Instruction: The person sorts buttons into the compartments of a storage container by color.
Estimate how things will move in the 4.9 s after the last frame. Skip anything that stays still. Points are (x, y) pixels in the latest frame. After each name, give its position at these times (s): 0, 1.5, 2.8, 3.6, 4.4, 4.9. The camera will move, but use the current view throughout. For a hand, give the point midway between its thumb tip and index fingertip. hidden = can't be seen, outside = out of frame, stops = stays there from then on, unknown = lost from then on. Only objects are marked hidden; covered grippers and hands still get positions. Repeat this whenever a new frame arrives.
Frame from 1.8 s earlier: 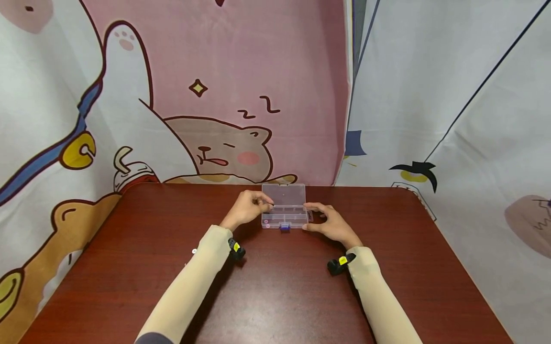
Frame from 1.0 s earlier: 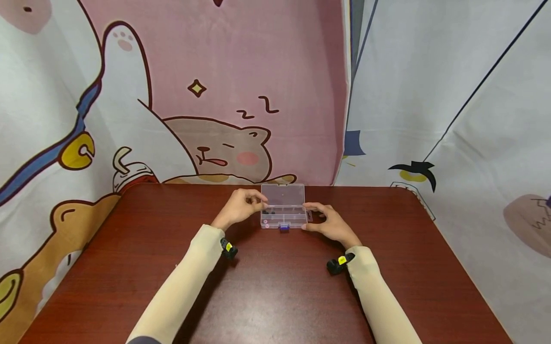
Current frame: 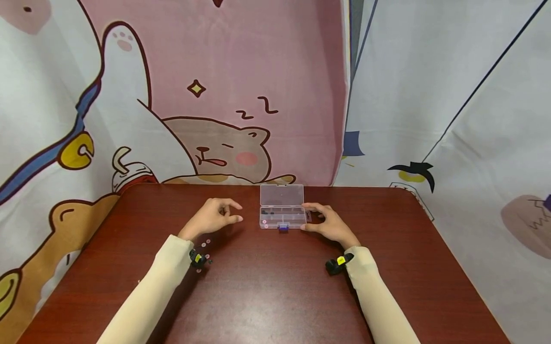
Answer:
white button: (193, 251) (193, 251) (194, 250) (194, 247) (201, 235) (206, 231)
left hand: (247, 214) (208, 241) (199, 252) (200, 248) (208, 236) (212, 232)

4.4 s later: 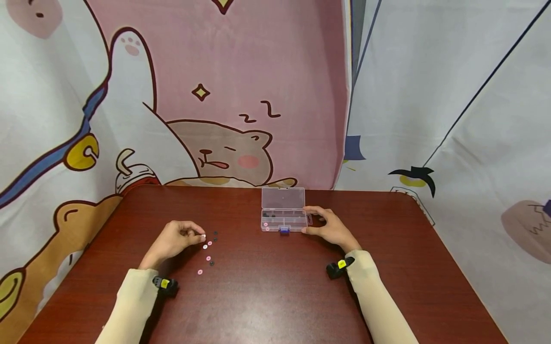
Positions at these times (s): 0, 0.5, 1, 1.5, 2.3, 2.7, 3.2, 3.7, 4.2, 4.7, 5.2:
white button: (203, 237) (208, 233) (214, 229) (220, 227) (228, 226) (234, 224) (242, 222) (250, 221) (257, 221) (267, 221) (273, 221)
left hand: (209, 238) (214, 234) (220, 231) (226, 228) (235, 227) (240, 226) (248, 223) (257, 222) (263, 222) (273, 222) (279, 222)

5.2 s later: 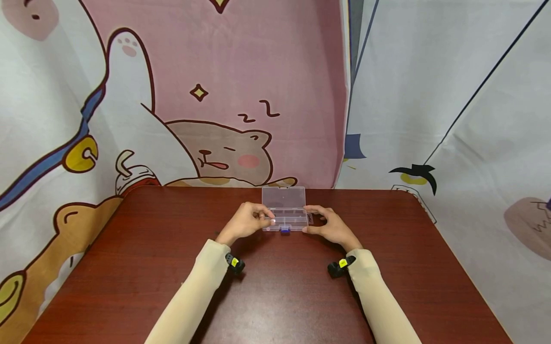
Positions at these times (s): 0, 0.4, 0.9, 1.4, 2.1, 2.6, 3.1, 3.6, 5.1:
white button: (273, 221) (279, 222) (286, 219) (290, 218) (288, 224) stops
left hand: (280, 222) (286, 222) (293, 220) (297, 219) (298, 216) (293, 215) (283, 214) (270, 214) (231, 225)

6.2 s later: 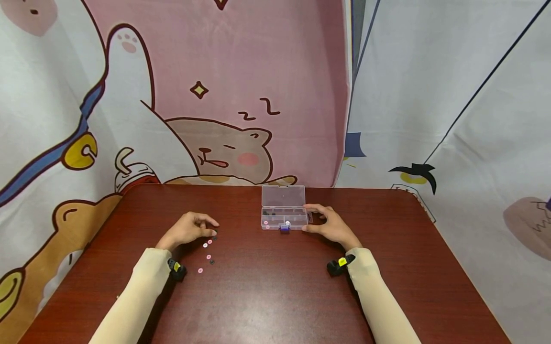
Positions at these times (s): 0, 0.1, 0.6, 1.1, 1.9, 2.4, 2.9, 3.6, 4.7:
black button: (216, 232) (216, 232) (216, 231) (217, 230) (218, 230) (218, 231) (218, 228) (224, 224) (236, 219)
left hand: (221, 231) (221, 232) (221, 233) (221, 232) (222, 232) (222, 233) (222, 231) (227, 226) (240, 221)

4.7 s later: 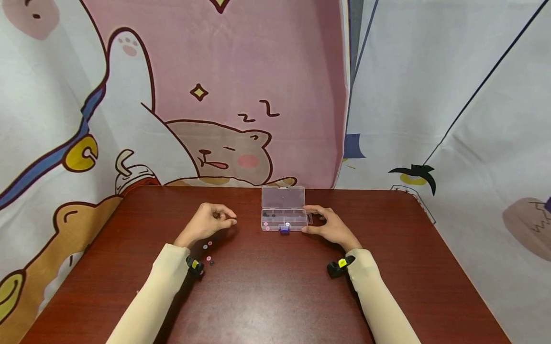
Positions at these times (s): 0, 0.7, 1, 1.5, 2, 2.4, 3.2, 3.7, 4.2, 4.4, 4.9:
black button: (236, 220) (249, 215) (254, 213) (263, 210) (267, 209) stops
left hand: (240, 222) (254, 217) (260, 215) (268, 211) (273, 211) (275, 210) (276, 204) (267, 201) (254, 211) (248, 213) (240, 214)

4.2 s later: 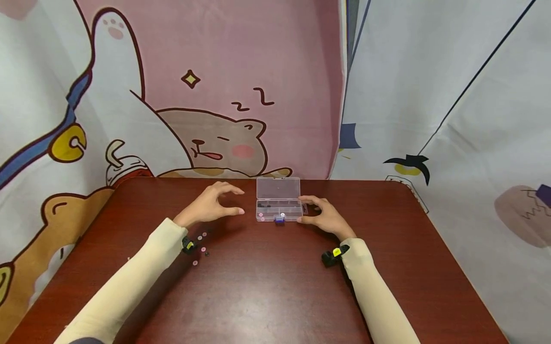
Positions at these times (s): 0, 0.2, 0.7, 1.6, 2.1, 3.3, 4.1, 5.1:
left hand: (249, 203) (243, 204) (234, 206) (220, 215) (210, 227) (205, 240) (206, 240) (206, 232)

